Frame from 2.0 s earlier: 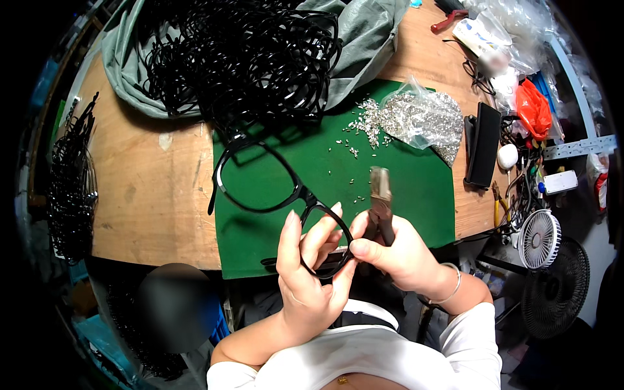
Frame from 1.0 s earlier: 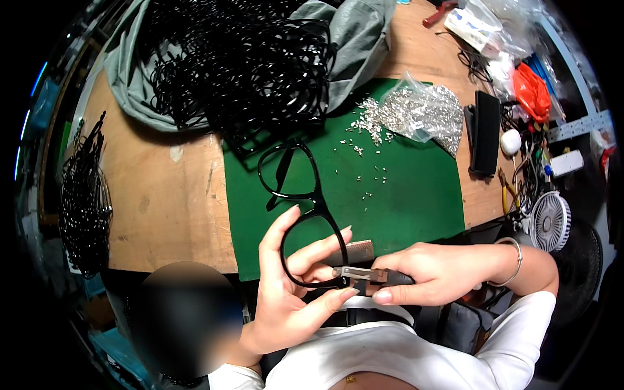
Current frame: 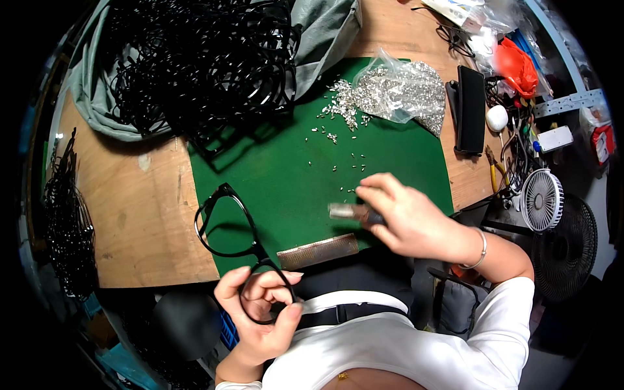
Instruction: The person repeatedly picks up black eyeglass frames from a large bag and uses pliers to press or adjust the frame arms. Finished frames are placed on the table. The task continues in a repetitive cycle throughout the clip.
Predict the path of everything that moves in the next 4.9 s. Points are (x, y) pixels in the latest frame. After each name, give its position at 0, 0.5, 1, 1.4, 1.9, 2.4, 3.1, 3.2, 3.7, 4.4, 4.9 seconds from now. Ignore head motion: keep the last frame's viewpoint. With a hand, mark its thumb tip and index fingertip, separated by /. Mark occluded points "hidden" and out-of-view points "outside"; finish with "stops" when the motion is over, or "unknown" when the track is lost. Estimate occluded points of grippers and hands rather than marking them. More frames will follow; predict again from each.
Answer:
pliers with dark handles: (359, 212) (345, 186) (361, 218) (343, 202) (342, 203) (347, 216) (360, 272) (360, 271) (363, 213) (363, 216) (378, 218)
black eyeglass frame: (260, 253) (324, 268) (331, 274) (345, 297) (340, 302) (331, 311) (334, 319) (336, 318) (335, 316) (158, 240) (157, 252)
left hand: (304, 303)/(246, 259) (321, 288)/(313, 279) (334, 284)/(312, 247) (344, 304)/(322, 250) (339, 310)/(322, 255) (325, 322)/(312, 266) (328, 328)/(326, 282) (330, 325)/(328, 280) (330, 325)/(326, 271) (160, 224)/(151, 207) (264, 53)/(251, 61)
right hand: (372, 223)/(365, 195) (362, 197)/(361, 186) (324, 245)/(329, 241) (326, 240)/(333, 248) (320, 251)/(330, 251) (339, 259)/(346, 266) (359, 295)/(380, 278) (359, 291)/(381, 271) (361, 237)/(367, 222) (361, 233)/(365, 221) (377, 235)/(379, 226)

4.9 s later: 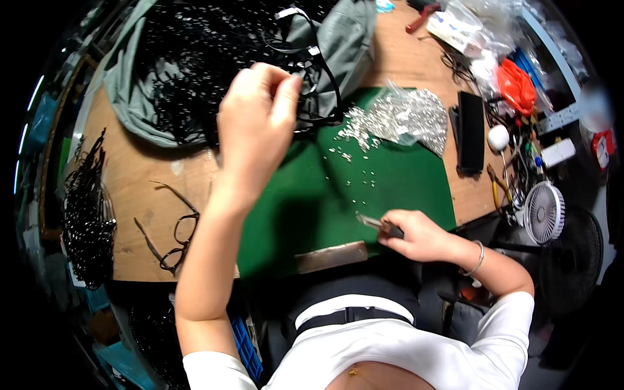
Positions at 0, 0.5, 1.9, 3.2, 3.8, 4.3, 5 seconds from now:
pliers with dark handles: (384, 227) (362, 191) (359, 209) (367, 238) (364, 199) (351, 199) (357, 195)
black eyeglass frame: (313, 57) (201, 214) (316, 193) (301, 198) (296, 245) (337, 274) (354, 275)
left hand: (293, 84)/(283, 90) (206, 257)/(206, 235) (351, 258)/(298, 199) (331, 269)/(279, 202) (326, 295)/(284, 238) (338, 279)/(324, 247) (355, 282)/(342, 242)
right hand: (384, 242)/(385, 234) (372, 202)/(375, 195) (344, 243)/(350, 246) (364, 256)/(356, 235) (371, 213)/(369, 197) (357, 214)/(359, 203) (343, 233)/(352, 236)

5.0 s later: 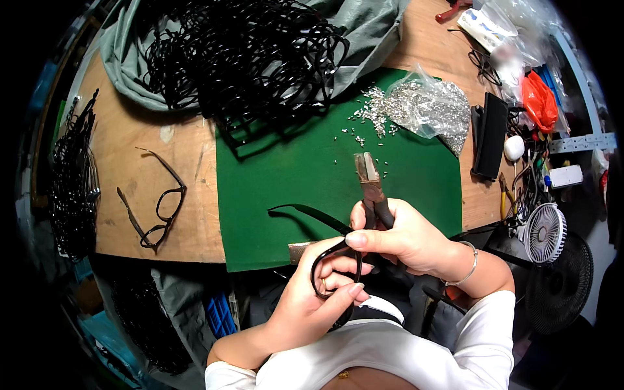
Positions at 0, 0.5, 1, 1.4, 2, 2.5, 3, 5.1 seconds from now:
pliers with dark handles: (372, 190) (385, 213) (373, 266) (382, 259) (375, 218) (372, 217) (381, 221) (381, 213)
black eyeglass frame: (357, 281) (345, 303) (340, 308) (343, 309) (229, 215) (177, 207) (173, 221) (173, 221)
left hand: (356, 287)/(346, 240) (339, 310)/(335, 255) (335, 316)/(342, 272) (341, 312)/(346, 267) (225, 222)/(218, 197) (186, 173)/(171, 156) (293, 79)/(293, 76) (356, 258)/(287, 197)
right hand: (352, 235)/(360, 236) (368, 258)/(369, 252) (373, 288)/(387, 277) (383, 283)/(392, 270) (372, 235)/(376, 223) (370, 232)/(376, 220) (383, 236)/(385, 223) (354, 246)/(358, 246)

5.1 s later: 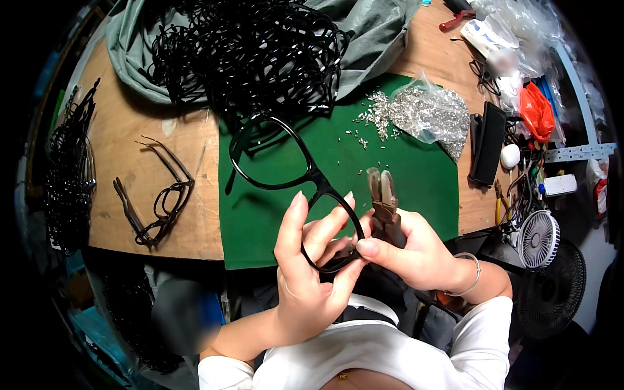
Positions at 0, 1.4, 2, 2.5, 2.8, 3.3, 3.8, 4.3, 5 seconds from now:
pliers with dark handles: (386, 212) (364, 231) (360, 205) (370, 216) (376, 194) (379, 197) (373, 203) (376, 264) (371, 256)
black eyeglass frame: (319, 179) (307, 184) (322, 266) (339, 273) (348, 268) (352, 284) (350, 287) (329, 303) (333, 305)
left hand: (359, 257)/(297, 193) (338, 270)/(288, 190) (324, 305)/(309, 249) (344, 277)/(327, 237) (354, 277)/(336, 232) (351, 293)/(340, 239) (350, 297)/(339, 244) (328, 309)/(334, 262) (336, 306)/(341, 262)
right hand: (361, 243)/(362, 244) (367, 244)/(367, 205) (373, 217)/(375, 206) (360, 234)/(364, 221) (348, 225)/(350, 228) (352, 229)/(352, 233) (348, 239)/(351, 236) (375, 285)/(373, 276) (376, 283)/(383, 274)

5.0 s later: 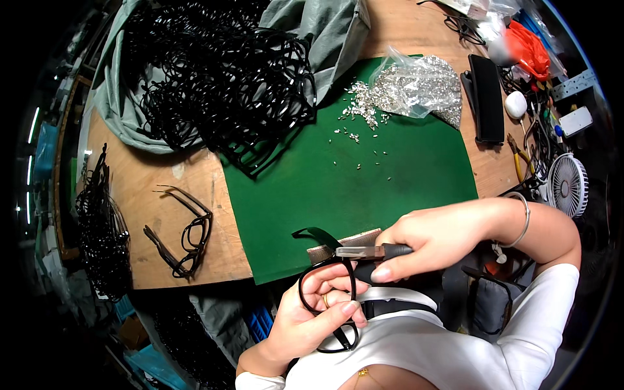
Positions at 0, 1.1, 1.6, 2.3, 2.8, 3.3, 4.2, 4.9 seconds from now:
pliers with dark handles: (375, 252) (385, 204) (401, 213) (384, 180) (380, 195) (388, 186) (389, 182) (396, 189)
black eyeglass frame: (352, 303) (202, 236) (203, 247) stops
black eyeglass frame: hidden hidden hidden hidden hidden hidden (271, 143) (272, 187)
left hand: (347, 306)/(345, 262) (206, 220)/(188, 209) (263, 151)/(259, 151) (276, 151)/(273, 151) (276, 152)/(273, 149) (276, 147)/(271, 148) (240, 141)/(252, 147) (225, 179)/(237, 185)
right hand: (380, 279)/(394, 267) (376, 222)/(377, 211) (379, 233)/(377, 229) (368, 199)/(373, 203) (363, 208)/(372, 205) (368, 208)/(370, 206) (376, 201)/(376, 199) (380, 206)/(379, 205)

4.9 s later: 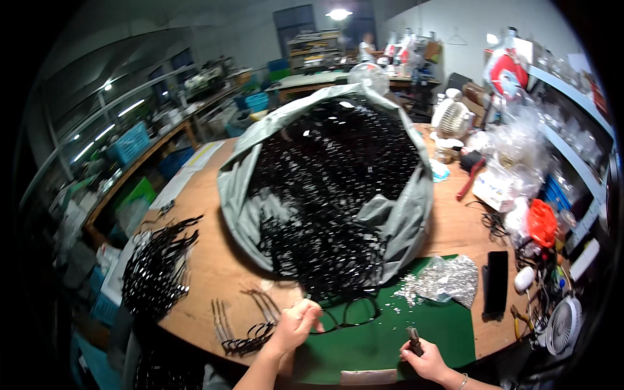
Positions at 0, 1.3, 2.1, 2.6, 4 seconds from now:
pliers with dark handles: (415, 342) (405, 356) (413, 334) (413, 333) (405, 374)
black eyeglass frame: (342, 323) (357, 331) (363, 330) (361, 328) (369, 328)
left hand: (317, 307)/(319, 313) (367, 377)/(338, 330) (382, 375)/(349, 332) (384, 371)/(349, 331) (381, 378)/(353, 330)
right hand: (402, 350)/(402, 351) (414, 360)/(413, 340) (417, 345)/(418, 339) (411, 346)/(413, 341) (399, 384)/(397, 386)

